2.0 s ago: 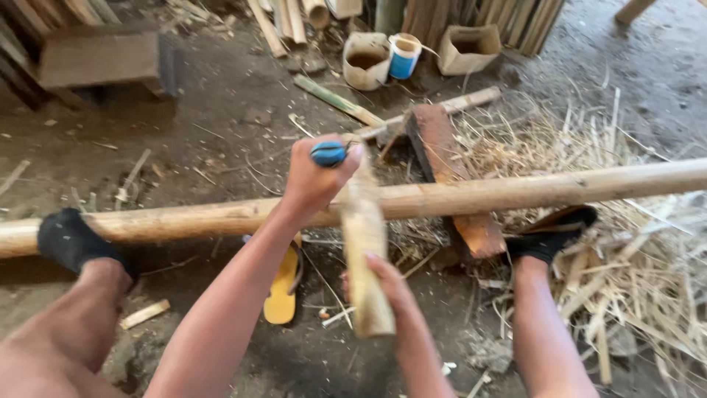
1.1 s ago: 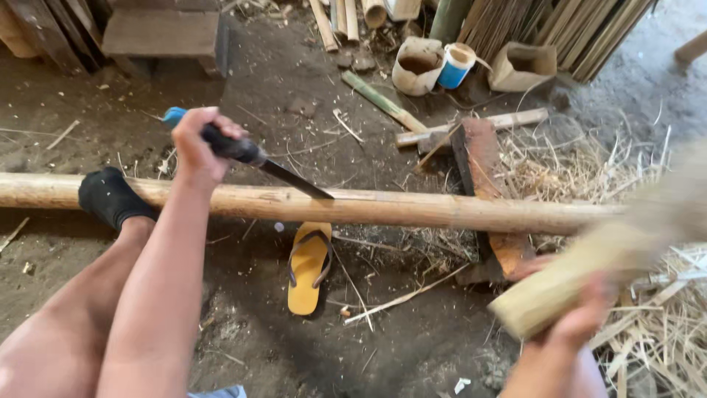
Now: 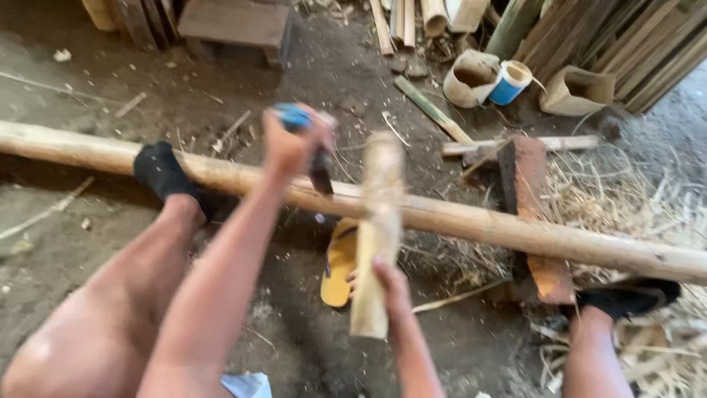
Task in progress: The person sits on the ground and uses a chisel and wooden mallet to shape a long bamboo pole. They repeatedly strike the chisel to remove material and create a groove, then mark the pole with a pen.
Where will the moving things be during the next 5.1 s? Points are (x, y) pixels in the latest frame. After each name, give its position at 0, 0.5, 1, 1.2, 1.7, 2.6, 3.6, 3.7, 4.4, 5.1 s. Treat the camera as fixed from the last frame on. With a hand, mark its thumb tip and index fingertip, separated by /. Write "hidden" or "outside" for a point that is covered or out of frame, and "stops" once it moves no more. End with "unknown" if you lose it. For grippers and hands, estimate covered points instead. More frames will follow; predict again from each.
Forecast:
machete with blue handle: (312, 144) (329, 125) (400, 202) (505, 222) (385, 179) (401, 134) (401, 197) (409, 216) (434, 136) (430, 121)
wooden club mallet: (378, 232) (324, 238) (393, 268) (445, 273) outside (504, 252) (392, 259) (391, 267) (458, 235) (448, 223)
long bamboo pole: (420, 213) (420, 213) (445, 225) (418, 228) (447, 208) stops
left hand: (327, 122)/(319, 134) (340, 121)/(334, 132) (436, 198)/(429, 205) (564, 213)/(551, 219) (350, 134)/(348, 143) (411, 100)/(403, 110) (420, 199)/(409, 200) (438, 211)/(428, 211) (468, 79)/(464, 88) (459, 77)/(455, 93)
right hand: (375, 259)/(360, 261) (330, 251)/(329, 247) (390, 308)/(397, 288) (428, 299)/(437, 290) outside (510, 262)/(496, 259) (379, 297)/(384, 283) (380, 298)/(387, 284) (434, 268)/(450, 262) (413, 261)/(445, 260)

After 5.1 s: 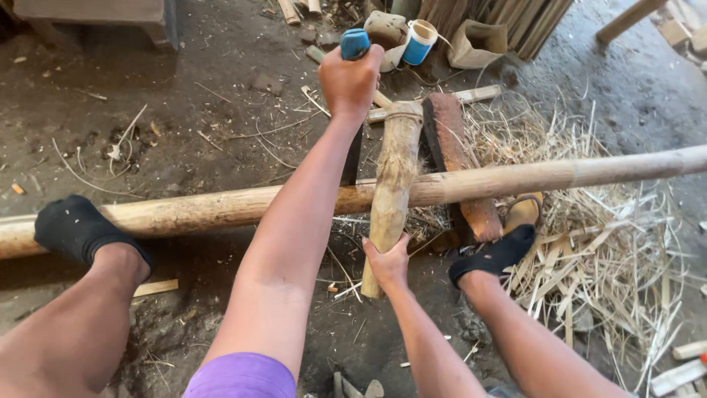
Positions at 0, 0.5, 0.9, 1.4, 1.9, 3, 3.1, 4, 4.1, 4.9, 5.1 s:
machete with blue handle: (353, 99) (338, 180) (334, 124) (288, 126) (229, 155) (190, 160) (165, 172) (208, 126) (185, 107) (407, 109) (271, 134)
wooden club mallet: (392, 197) (392, 192) (394, 192) (532, 185) (581, 209) (382, 185) (493, 162) (254, 228) (253, 224) (408, 209) (543, 207)
long bamboo pole: (359, 197) (359, 197) (359, 197) (359, 197) (359, 197) (359, 197) (359, 197) (359, 197) (359, 197) (450, 179) (445, 178)
left hand: (372, 50)/(372, 67) (363, 119)/(362, 133) (343, 81)/(338, 93) (277, 76)/(274, 86) (180, 99)/(179, 114) (158, 129)/(157, 141) (105, 141)/(110, 152) (192, 100)/(186, 110) (228, 117)/(220, 129) (437, 107)/(431, 108) (230, 93)/(236, 105)
right hand: (366, 241)/(396, 232) (364, 234)/(390, 226) (389, 224)/(391, 219) (467, 205)/(446, 211) (542, 218)/(512, 216) (385, 234)/(370, 231) (459, 213)/(434, 209) (275, 244)/(264, 249) (261, 255)/(247, 267) (399, 244)/(397, 233) (525, 227)/(495, 231)

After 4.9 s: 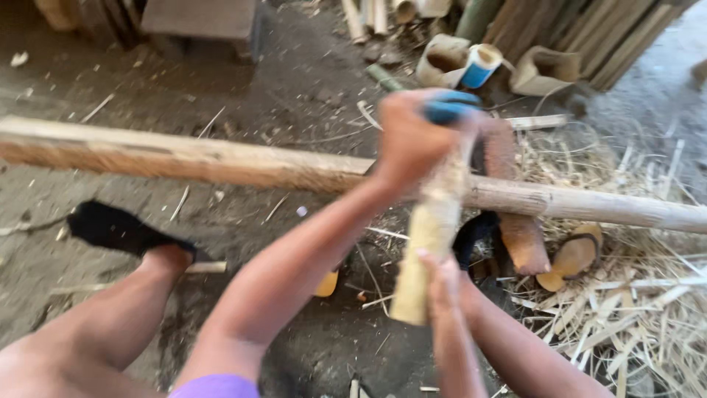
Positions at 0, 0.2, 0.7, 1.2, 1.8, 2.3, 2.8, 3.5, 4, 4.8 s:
machete with blue handle: (436, 113) (311, 130) (355, 91) (342, 85) (286, 47) (450, 184) (314, 112) (331, 94) (246, 106) (304, 92)
wooden club mallet: (435, 219) (581, 231) (409, 224) (328, 222) (295, 218) (383, 217) (490, 216) (351, 213) (563, 236) (321, 236)
long bamboo pole: (481, 192) (482, 192) (476, 197) (465, 194) (427, 189) (519, 191) (577, 186) (505, 190) (488, 183) (457, 195)
left hand: (465, 112)/(460, 114) (280, 91)/(284, 101) (383, 87)/(374, 93) (348, 81)/(345, 94) (288, 42)/(285, 62) (473, 177)/(458, 178) (310, 70)/(309, 84) (315, 56)/(306, 69) (247, 58)/(242, 67) (308, 70)/(306, 79)
right hand: (423, 252)/(422, 241) (558, 250)/(526, 252) (413, 257)/(396, 252) (354, 244)/(329, 247) (344, 218)/(312, 224) (384, 258)/(377, 250) (454, 233)/(427, 231) (400, 226)/(374, 216) (488, 231)/(456, 221) (345, 235)/(321, 239)

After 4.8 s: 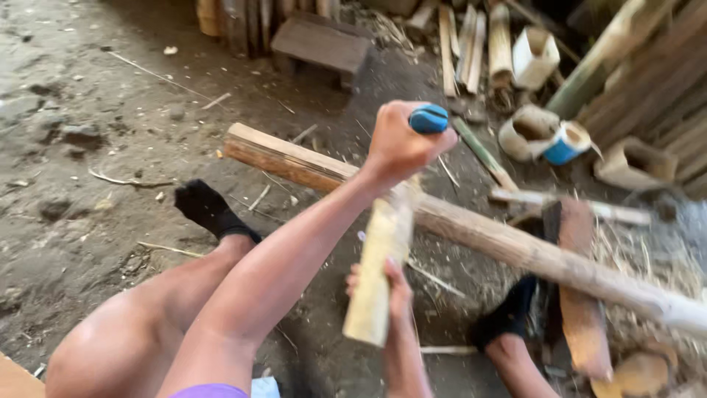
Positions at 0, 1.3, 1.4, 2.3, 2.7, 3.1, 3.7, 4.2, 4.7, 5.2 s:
machete with blue handle: (425, 121) (210, 70) (179, 74) (323, 59) (629, 280) outside outside (626, 311) (461, 216) (493, 212)
wooden club mallet: (384, 252) (381, 189) (426, 203) (321, 177) (602, 243) outside outside stops
long bamboo pole: (547, 260) (506, 220) (505, 220) (504, 212) (590, 268) (590, 268) (590, 268) (594, 259) (396, 206) (437, 207)
left hand: (437, 103)/(431, 110) (200, 22)/(197, 28) (136, 14)/(146, 32) (366, 73)/(341, 75) outside/(655, 375) outside outside (562, 289)/(588, 252) (318, 176)/(327, 161) (431, 235)/(455, 208)
right hand: (401, 259)/(373, 255) (375, 218)/(345, 223) (396, 221)/(359, 222) (317, 207)/(317, 199) (617, 282)/(583, 283) outside outside (597, 314)/(606, 322) (443, 232)/(450, 233) (473, 230)/(479, 234)

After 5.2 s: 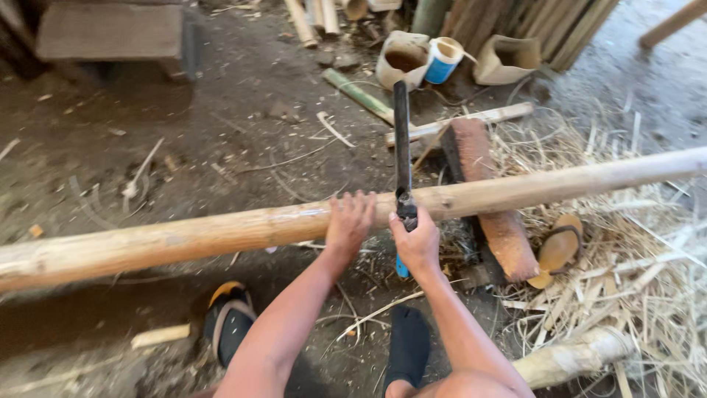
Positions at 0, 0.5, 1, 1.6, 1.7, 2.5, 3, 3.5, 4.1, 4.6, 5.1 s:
machete with blue handle: (403, 186) (360, 161) (374, 161) (472, 187) (506, 202) (555, 237) (496, 239) (478, 260) (502, 296) (492, 231) (520, 173)
long bamboo pole: (342, 216) (325, 211) (346, 222) (405, 174) (455, 177) (407, 208) (354, 244) outside outside outside (447, 174)
left hand: (358, 227)/(369, 192) (240, 247)/(248, 231) (175, 261)/(197, 227) (440, 208)/(437, 178) (474, 217)/(476, 178) (366, 230)/(371, 193) (404, 253)/(387, 220) (462, 294)/(486, 255) (485, 348)/(513, 288) (515, 275)/(533, 216) (524, 186)/(531, 161)
right hand: (392, 213)/(400, 212) (361, 185)/(371, 176) (360, 188)/(369, 185) (458, 210)/(459, 208) (488, 218)/(488, 218) (537, 257)/(532, 255) (487, 263)/(482, 262) (485, 279)/(478, 268) (511, 298)/(497, 290) (503, 210)/(480, 212) (487, 191)/(495, 179)

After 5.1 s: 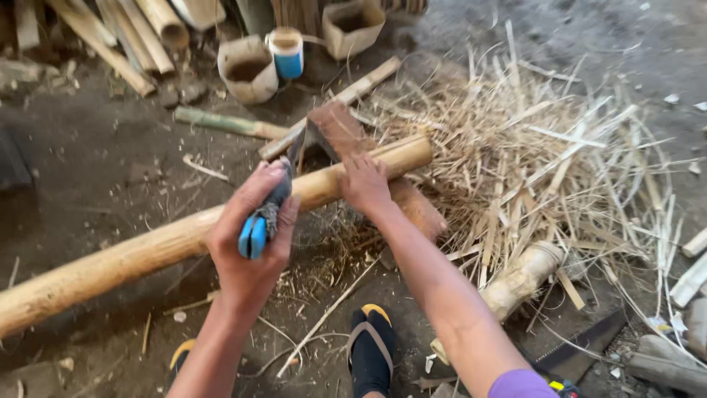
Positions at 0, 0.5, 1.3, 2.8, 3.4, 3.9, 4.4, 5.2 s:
machete with blue handle: (276, 193) (296, 203) (416, 195) (511, 237) (509, 234) (508, 233) (499, 224) (484, 224)
wooden club mallet: (506, 293) (506, 293) (506, 293) (460, 227) (459, 225) (459, 220) (480, 207) (581, 197)
long bamboo pole: (177, 241) (200, 280) (272, 243) (310, 222) stops
left hand: (292, 203)/(277, 179) (296, 211)/(284, 197) (410, 189)/(404, 188) (581, 334)/(567, 310) (573, 324)/(564, 304) (572, 321)/(556, 303) (562, 296)/(549, 284) (516, 219)/(509, 216)
right hand: (339, 179)/(347, 162) (402, 169)/(421, 152) (453, 180)/(457, 177) (475, 282)/(491, 265) (484, 284)/(496, 269) (461, 289)/(472, 275) (507, 260)/(519, 248) (540, 240)/(562, 222)

